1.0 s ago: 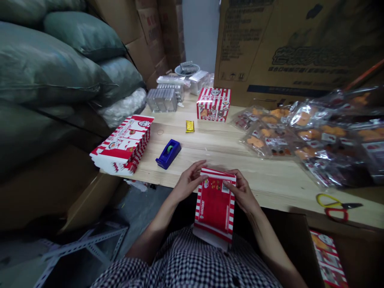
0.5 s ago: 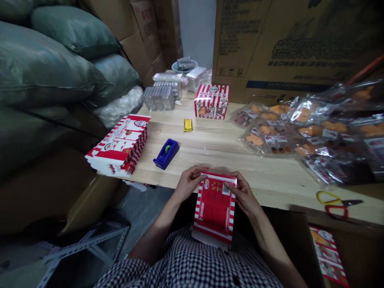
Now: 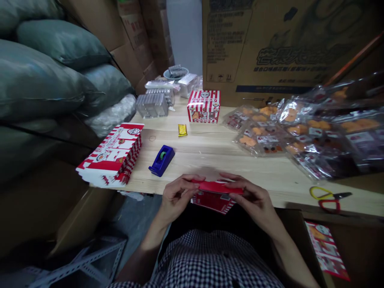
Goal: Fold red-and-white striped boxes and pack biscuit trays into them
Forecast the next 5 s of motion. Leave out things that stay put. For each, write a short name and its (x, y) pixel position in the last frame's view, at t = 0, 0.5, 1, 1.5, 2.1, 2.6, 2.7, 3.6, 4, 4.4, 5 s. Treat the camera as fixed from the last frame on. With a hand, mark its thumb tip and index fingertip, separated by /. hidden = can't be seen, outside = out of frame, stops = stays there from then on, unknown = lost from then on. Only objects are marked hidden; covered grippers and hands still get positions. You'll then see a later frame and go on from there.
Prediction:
red-and-white striped box: (215, 194) (213, 207) (215, 208) (217, 214) (218, 216) (202, 214) (198, 211) (175, 254) (192, 269) (213, 267) (204, 258)
left hand: (195, 191)/(199, 189) (197, 202)/(199, 198) (204, 202)/(205, 193) (212, 205)/(217, 201) (215, 216)/(223, 208) (197, 212)/(204, 212) (194, 208)/(201, 205) (172, 209)/(179, 203) (165, 192)/(162, 177) (154, 163)/(153, 160) unknown
right hand: (231, 195)/(226, 189) (222, 204)/(221, 190) (222, 200)/(220, 188) (221, 208)/(223, 202) (221, 214)/(222, 207) (205, 213)/(208, 206) (204, 210)/(204, 203) (204, 221)/(200, 212) (222, 236)/(220, 223) (247, 237)/(244, 220) (235, 228)/(234, 213)

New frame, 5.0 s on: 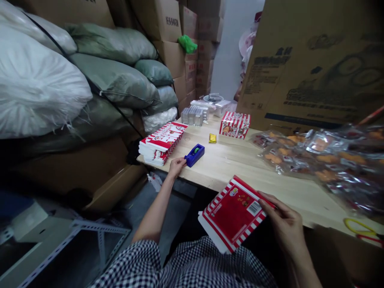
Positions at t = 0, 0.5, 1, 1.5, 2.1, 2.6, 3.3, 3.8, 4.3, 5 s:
red-and-white striped box: (233, 214) (235, 189) (233, 193) (232, 191) (234, 201) (237, 194) (239, 178) stops
clear wrapped biscuit tray: (282, 159) (282, 159) (282, 159) (282, 159) (282, 159) (282, 159) (282, 159) (290, 158) (270, 160) (234, 164)
right hand: (262, 203)/(260, 195) (248, 199)/(241, 188) (241, 205)/(235, 192) (240, 202)/(235, 190) (247, 197)/(242, 190) (259, 185)/(259, 181) (258, 181)/(257, 180) (284, 165)/(287, 165) unknown

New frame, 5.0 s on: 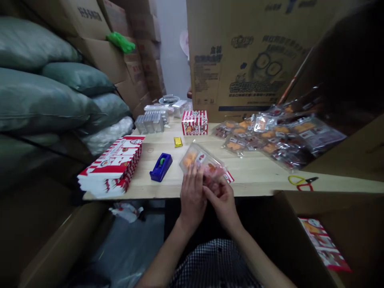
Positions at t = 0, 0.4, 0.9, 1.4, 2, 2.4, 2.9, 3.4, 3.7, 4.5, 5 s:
red-and-white striped box: (226, 174) (206, 180) (208, 178) (210, 179) (211, 177) (212, 177) (212, 176) (214, 175) (214, 175) (214, 172) (215, 162)
clear wrapped biscuit tray: (202, 166) (142, 185) (164, 194) (171, 187) (170, 183) (175, 181) (180, 172) (187, 169) (190, 167) (192, 158) (214, 142)
left hand: (207, 186)/(204, 165) (143, 194)/(135, 187) (165, 203)/(159, 198) (170, 192)/(167, 187) (166, 185)/(163, 179) (172, 181)/(172, 178) (180, 177)/(180, 172) (187, 177)/(186, 173) (193, 176)/(193, 172) (198, 172)/(199, 169) (211, 162)/(211, 159)
right hand: (203, 189)/(208, 181) (213, 193)/(204, 167) (208, 194)/(196, 165) (208, 194)/(196, 166) (208, 192)/(199, 167) (208, 191)/(199, 167) (209, 191)/(200, 167) (209, 190)/(200, 167) (210, 189)/(202, 166) (207, 186)/(202, 161) (222, 161)/(231, 151)

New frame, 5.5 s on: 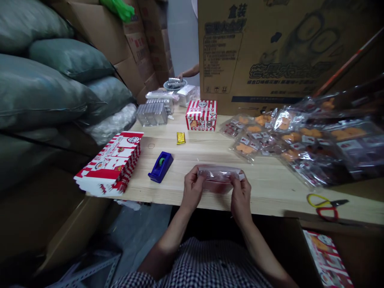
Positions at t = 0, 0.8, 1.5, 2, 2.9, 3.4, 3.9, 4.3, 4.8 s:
red-and-white striped box: (218, 180) (219, 178) (219, 177) (218, 177) (215, 226) (214, 233) stops
left hand: (207, 173)/(210, 170) (207, 171)/(209, 172) (206, 169)/(209, 169) (205, 170)/(210, 162) (204, 185)/(208, 186) (205, 194)/(207, 191) (204, 195)/(208, 191) (205, 191)/(208, 188) (204, 192)/(205, 191)
right hand: (233, 175)/(231, 178) (234, 173)/(232, 174) (243, 172)/(234, 165) (233, 172)/(230, 170) (228, 189)/(225, 184) (223, 194)/(221, 194) (221, 194)/(218, 193) (217, 192)/(216, 190) (216, 192)/(215, 192)

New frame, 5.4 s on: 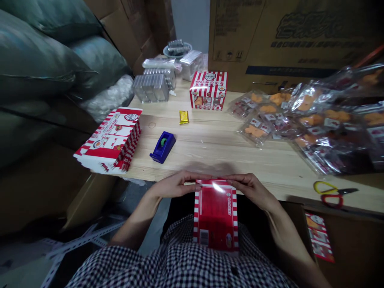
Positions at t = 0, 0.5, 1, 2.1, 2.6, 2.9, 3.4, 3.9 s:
red-and-white striped box: (215, 214) (214, 215) (214, 199) (218, 173) (217, 165) (215, 163) (221, 161) (222, 169)
left hand: (204, 189)/(213, 184) (203, 185)/(208, 180) (187, 166)/(188, 158) (151, 159)/(152, 164) (208, 166)/(211, 169) (213, 166)/(211, 156) (217, 161)/(202, 143) (209, 168)/(207, 158)
right hand: (228, 182)/(220, 176) (230, 189)/(222, 180) (225, 172)/(222, 167) (237, 167)/(239, 159) (224, 176)/(219, 170) (221, 174)/(218, 173) (225, 171)/(219, 160) (231, 177)/(240, 160)

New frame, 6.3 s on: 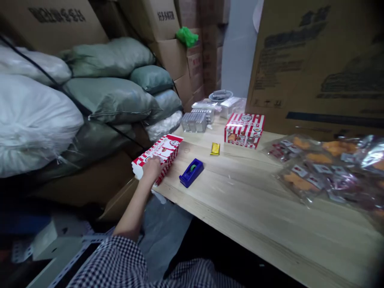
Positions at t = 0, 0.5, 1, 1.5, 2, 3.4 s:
red-and-white striped box: (158, 153) (171, 145) (229, 214) (239, 218) (248, 234) (237, 237)
left hand: (167, 162)/(159, 161) (151, 170)/(161, 167) (222, 203)/(220, 186) (238, 219)/(235, 205) (237, 221)/(242, 211) (226, 205)/(226, 192)

